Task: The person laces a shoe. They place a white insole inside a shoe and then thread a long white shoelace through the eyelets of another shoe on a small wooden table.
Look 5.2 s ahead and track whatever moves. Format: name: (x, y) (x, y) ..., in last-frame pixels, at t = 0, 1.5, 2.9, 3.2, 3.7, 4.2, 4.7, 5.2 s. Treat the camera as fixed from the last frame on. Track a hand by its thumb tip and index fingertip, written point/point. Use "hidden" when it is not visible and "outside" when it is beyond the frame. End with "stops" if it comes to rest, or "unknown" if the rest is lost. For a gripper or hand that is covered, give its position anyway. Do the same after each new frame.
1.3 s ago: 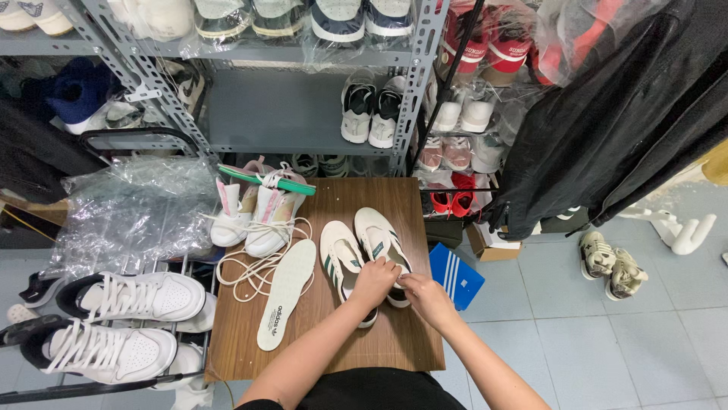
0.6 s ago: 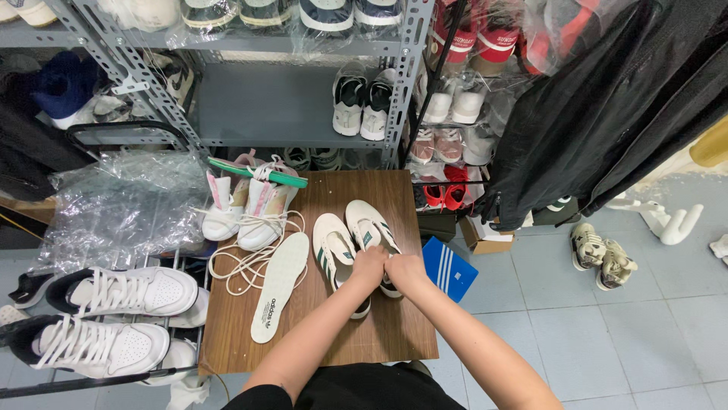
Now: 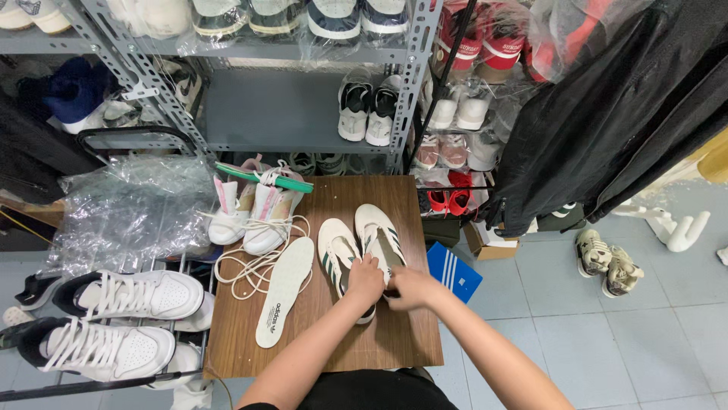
cream sneaker with green stripes: (380, 243) (385, 244) (393, 238) stops
white Adidas insole: (389, 257) (396, 265) (410, 261) (412, 258) (411, 265) (410, 268) (406, 272) (402, 276)
left hand: (380, 284)/(375, 280) (384, 241)/(375, 230) (392, 277)/(404, 248) (403, 270)/(404, 251) (406, 258)/(404, 250) (402, 253)/(402, 247) (399, 263)/(393, 261) (402, 267)/(393, 256)
right hand: (392, 303)/(390, 292) (413, 301)/(405, 296) (424, 293)/(414, 283) (424, 294)/(413, 280) (415, 302)/(413, 286) (414, 293)/(407, 284) (403, 303)/(399, 286) (409, 298)/(411, 281)

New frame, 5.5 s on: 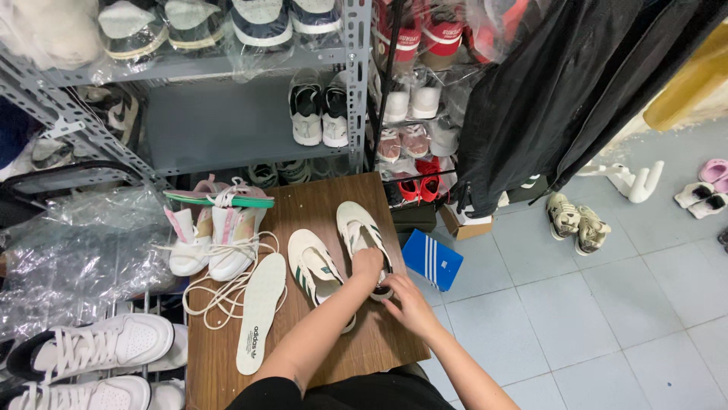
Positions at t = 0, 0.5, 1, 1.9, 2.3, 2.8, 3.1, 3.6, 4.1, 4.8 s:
cream sneaker with green stripes: (362, 240) (365, 243) (367, 244) (370, 254) (349, 255) (279, 254) stops
cream sneaker with green stripes: (316, 272) (316, 272) (316, 272) (316, 272) (316, 272) (316, 272) (316, 272) (309, 285) (312, 301) (306, 298)
white Adidas insole: (260, 311) (260, 311) (260, 311) (260, 311) (229, 321) (224, 305) (302, 294) (250, 314) (287, 290) (272, 329)
white Adidas insole: hidden hidden hidden (376, 270) (365, 270) (312, 264) stops
left hand: (376, 257)/(375, 259) (380, 274)/(376, 262) (386, 278)/(378, 266) (293, 293)/(294, 283) (292, 318)/(271, 305) (311, 314)/(321, 309) (316, 315)/(319, 299) (302, 257)/(302, 255) (303, 287)/(307, 281) (312, 316)/(320, 278)
right hand: (385, 303)/(383, 286) (384, 303)/(384, 289) (390, 301)/(390, 287) (387, 310)/(393, 295) (394, 294)/(392, 265) (314, 337)/(338, 278) (353, 315)/(362, 293) (329, 332)/(346, 293) (355, 316)/(374, 284) (349, 338)/(354, 294)

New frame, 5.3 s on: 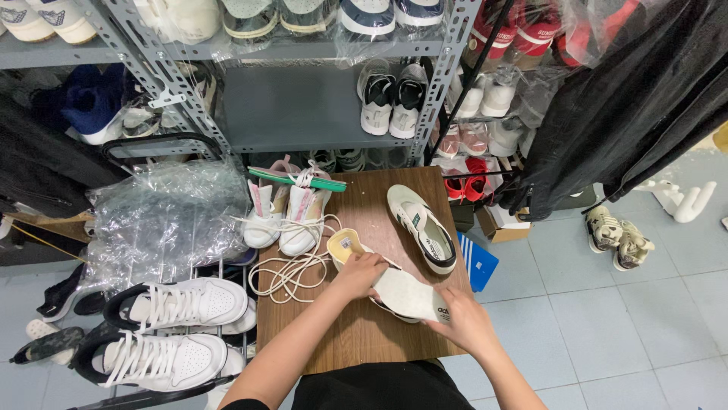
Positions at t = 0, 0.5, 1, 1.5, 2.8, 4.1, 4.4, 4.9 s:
cream sneaker with green stripes: (377, 279) (374, 280) (377, 277) (364, 271) (363, 273) (369, 279) stops
white Adidas insole: (409, 296) (396, 292) (386, 283) (368, 274) (368, 276) (377, 290) stops
left hand: (375, 300)/(385, 265) (373, 297)/(388, 269) (360, 277)/(362, 264) (362, 282)/(351, 276) stops
right hand: (427, 324)/(438, 287) (410, 308)/(419, 286) (397, 303)/(411, 289) (376, 292)/(383, 285) (381, 302)/(380, 298) (398, 322)/(392, 315) (401, 317)/(404, 320) (401, 319)/(397, 313)

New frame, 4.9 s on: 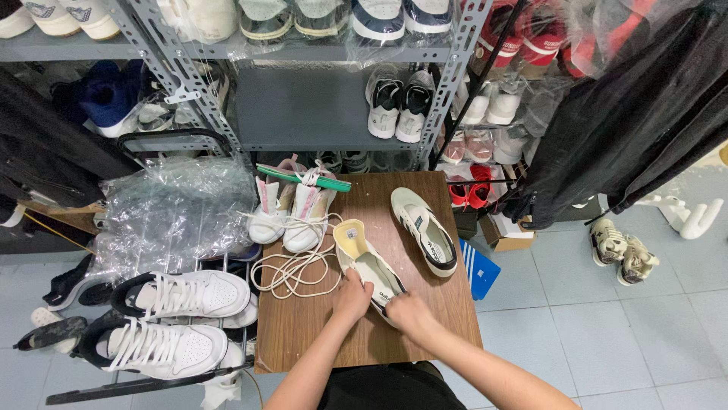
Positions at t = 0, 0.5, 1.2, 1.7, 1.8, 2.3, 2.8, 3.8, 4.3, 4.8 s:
cream sneaker with green stripes: (423, 230) (423, 230) (423, 230) (423, 230) (423, 230) (423, 230) (423, 230) (414, 251) stops
left hand: (367, 282)/(353, 280) (368, 281)/(353, 278) (368, 281)/(354, 277) (367, 282)/(354, 279) (368, 282)/(355, 278) (369, 282)/(357, 281) (380, 289)/(367, 273) (387, 298)/(382, 285) (377, 290)/(350, 266) (343, 292)/(330, 277)
right hand: (402, 319)/(398, 313) (400, 319)/(400, 319) (398, 328)/(404, 318) (402, 328)/(400, 319) (400, 330)/(400, 321) (399, 325)/(403, 322) (403, 294)/(404, 292) (413, 275)/(425, 277) (411, 279)/(432, 267) (402, 274)/(408, 260)

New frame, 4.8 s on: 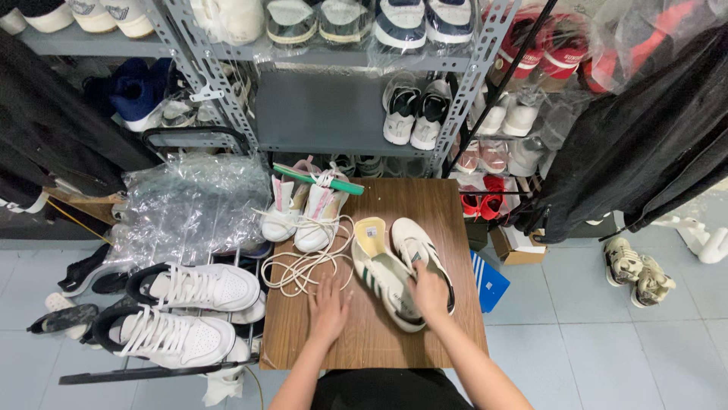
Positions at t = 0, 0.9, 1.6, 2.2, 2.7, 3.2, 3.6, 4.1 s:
cream sneaker with green stripes: (421, 256) (371, 274) stops
cream sneaker with green stripes: (387, 279) (413, 283) stops
white Adidas insole: (395, 287) (409, 277) (405, 250) stops
left hand: (349, 294)/(337, 278) (351, 301)/(348, 284) (365, 268)/(363, 249) (363, 285)/(355, 263) (367, 290)/(361, 268) (398, 313)/(406, 272) (403, 299)/(402, 263) (409, 299)/(396, 264)
right hand: (409, 280)/(416, 267) (403, 256)/(394, 243) (372, 260)/(376, 251) (374, 258)/(378, 253) (388, 246)/(388, 232) (425, 324)/(417, 305) (400, 287)/(405, 267) (400, 261)/(413, 251)

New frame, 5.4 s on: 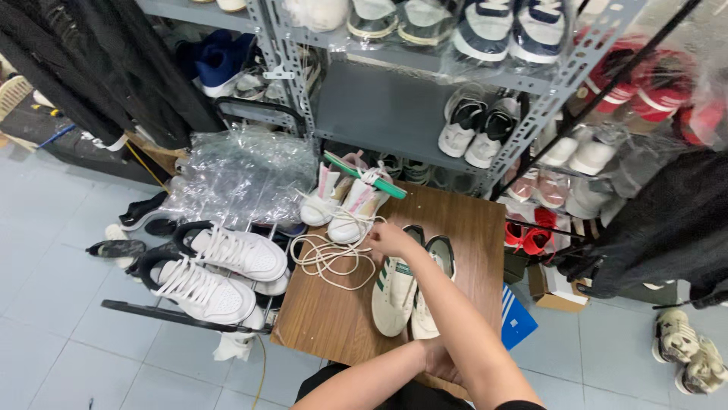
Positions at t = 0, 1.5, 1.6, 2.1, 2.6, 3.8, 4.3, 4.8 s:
long white shoelace: (328, 257) (406, 222) (406, 220) (383, 222) (270, 168) (332, 260) (272, 161) (311, 145)
long white shoelace: (337, 260) (499, 218) (491, 237) (435, 291) (465, 253) (465, 290) (592, 251) (655, 249)
left hand: (490, 339)/(507, 370) (335, 205)/(337, 201) (333, 195)/(338, 197) (394, 194)/(393, 207) (213, 127)/(226, 135) (340, 227)/(338, 238) (234, 121)/(248, 140) (291, 107)/(305, 124)
right hand: (370, 243)/(373, 241) (532, 206)/(522, 205) (522, 224)/(520, 221) (407, 267)/(420, 216) (509, 238)/(502, 237) (449, 302)/(455, 298) (643, 235)/(633, 252) outside/(717, 229)

